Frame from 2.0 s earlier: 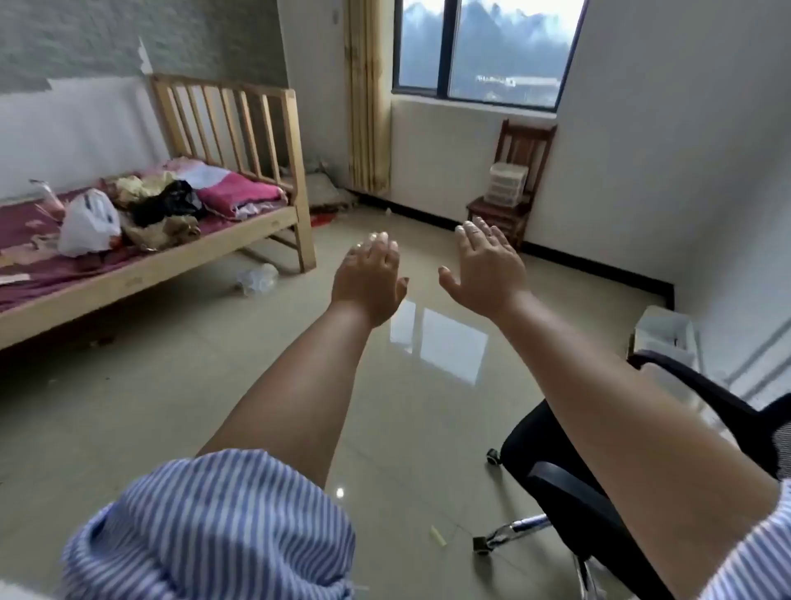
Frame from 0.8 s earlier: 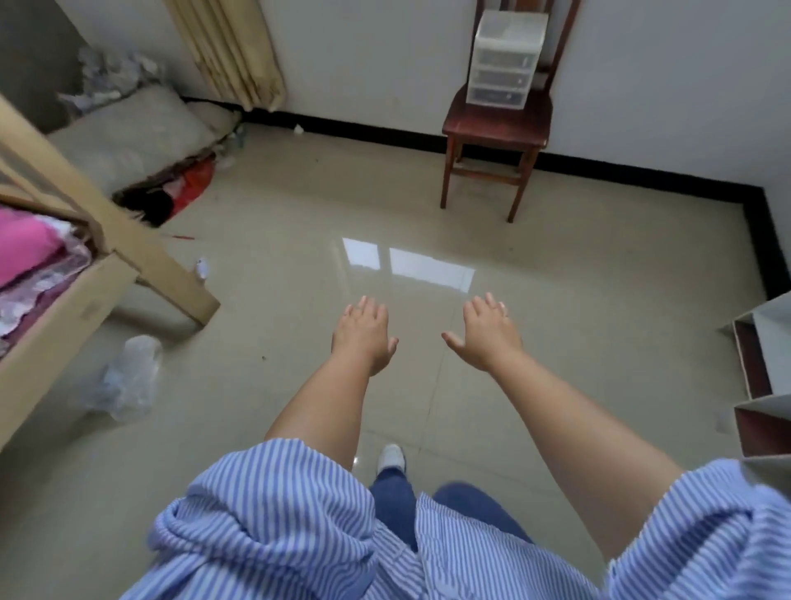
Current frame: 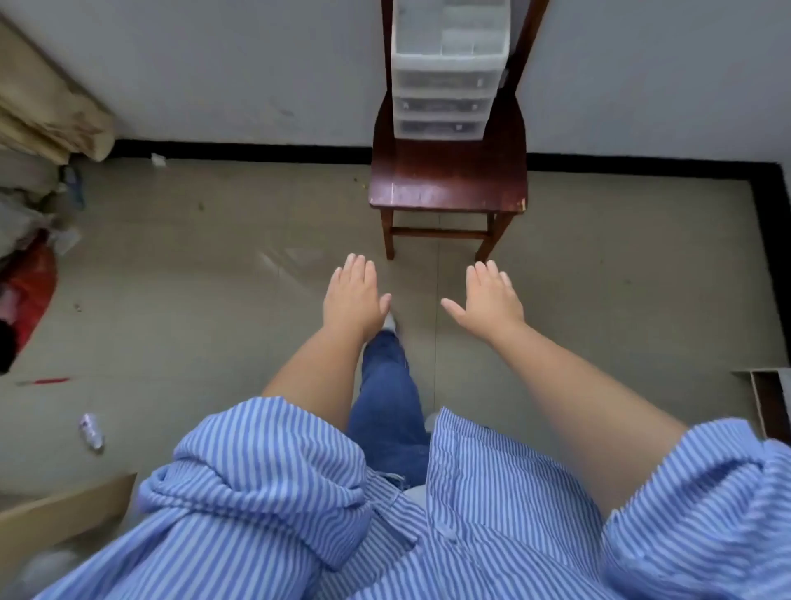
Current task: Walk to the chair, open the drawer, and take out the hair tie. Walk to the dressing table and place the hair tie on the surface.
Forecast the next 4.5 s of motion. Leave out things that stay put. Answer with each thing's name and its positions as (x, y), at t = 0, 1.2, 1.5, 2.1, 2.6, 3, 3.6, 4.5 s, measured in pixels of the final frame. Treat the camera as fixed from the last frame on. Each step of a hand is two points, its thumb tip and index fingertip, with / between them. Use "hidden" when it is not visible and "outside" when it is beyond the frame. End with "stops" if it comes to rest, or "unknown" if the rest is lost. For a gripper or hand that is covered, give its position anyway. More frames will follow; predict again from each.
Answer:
clear plastic organizer drawer: (441, 109) (453, 97) (451, 84) (451, 84) (453, 96) (457, 67) hidden hidden
gray-white scrunchie: hidden (422, 85) (422, 94) (434, 99) (420, 87) (435, 37) (660, 219) hidden
yellow hair tie: hidden (480, 75) (480, 75) (457, 94) (447, 106) (451, 75) (637, 231) hidden
left hand: (385, 290)/(365, 258) (403, 79)/(406, 57) (397, 121)/(412, 110) (413, 114)/(417, 107) (405, 92)/(408, 87) (434, 32)/(431, 35) (677, 200)/(670, 205) unknown
right hand: (444, 296)/(474, 266) (446, 127)/(448, 119) (446, 123)/(442, 126) (464, 107)/(463, 117) (443, 126)/(445, 129) (451, 88)/(451, 89) (661, 254)/(651, 271) unknown

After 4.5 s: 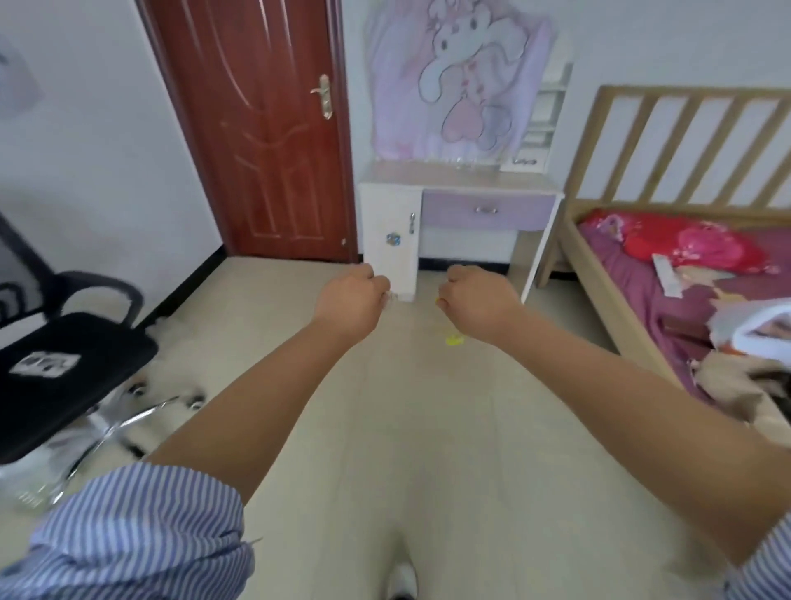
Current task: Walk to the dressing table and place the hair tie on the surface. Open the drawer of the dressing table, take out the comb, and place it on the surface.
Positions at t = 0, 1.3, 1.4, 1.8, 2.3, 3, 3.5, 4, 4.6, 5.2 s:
gray-white scrunchie: (391, 296) (407, 162) (406, 160) (395, 176) stops
yellow hair tie: (451, 329) (427, 158) (422, 156) (414, 177) stops
teal wide-tooth comb: hidden hidden hidden hidden hidden (483, 215) (482, 214) (478, 225) (454, 201) (445, 172)
teal rat-tail comb: hidden hidden hidden hidden hidden hidden hidden hidden (494, 220) (476, 171)
left hand: (382, 289)/(377, 289) (406, 159)/(403, 160) (400, 165)/(399, 160) (397, 184)/(393, 181) (444, 202)/(444, 195) (461, 209)/(457, 209) (469, 219)/(466, 220) (464, 227)/(460, 225) (434, 208)/(431, 207) (438, 183)/(433, 183)
right hand: (444, 293)/(448, 294) (430, 156)/(432, 160) (426, 161)/(428, 160) (419, 183)/(419, 182) (475, 199)/(478, 206) (483, 231)/(485, 232) (493, 216)/(492, 217) (488, 219)/(484, 215) (471, 223)/(469, 225) (467, 187)/(469, 184)

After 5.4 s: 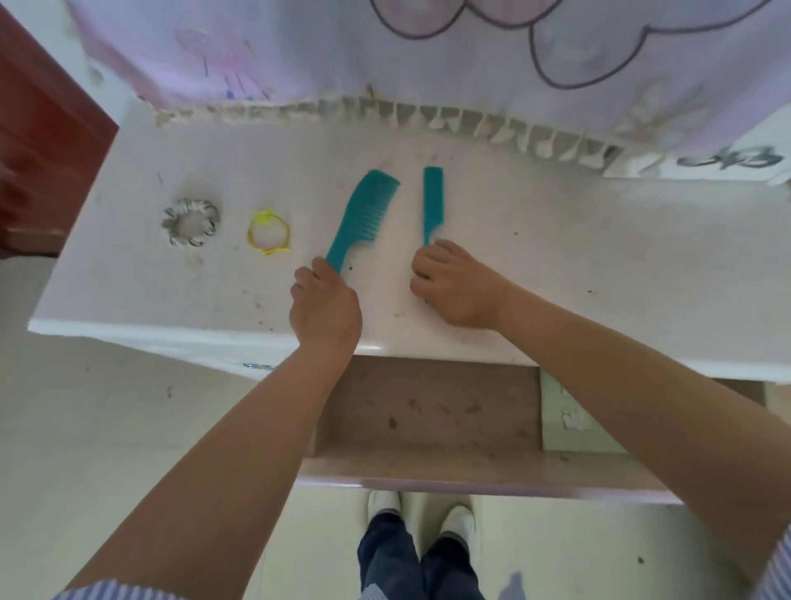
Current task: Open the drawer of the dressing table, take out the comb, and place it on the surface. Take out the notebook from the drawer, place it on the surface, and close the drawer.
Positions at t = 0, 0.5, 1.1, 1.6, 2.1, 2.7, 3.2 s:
lilac-fronted wooden drawer: (538, 433) (538, 433) (538, 433) (538, 433) (538, 433) (545, 423) (555, 389)
light green notebook: (586, 418) (586, 418) (590, 408) (640, 409) (597, 280) stops
left hand: (328, 282)/(314, 271) (349, 310)/(312, 283) (558, 411)/(531, 398) (556, 409)/(560, 388) (568, 314)/(554, 313) (561, 492)/(524, 405) (566, 405)/(488, 359)
right hand: (452, 306)/(447, 304) (475, 338)/(475, 330) (615, 402)/(639, 377) (690, 392)/(677, 367) (656, 303)/(629, 273) (711, 530)/(669, 433) (702, 452)/(680, 367)

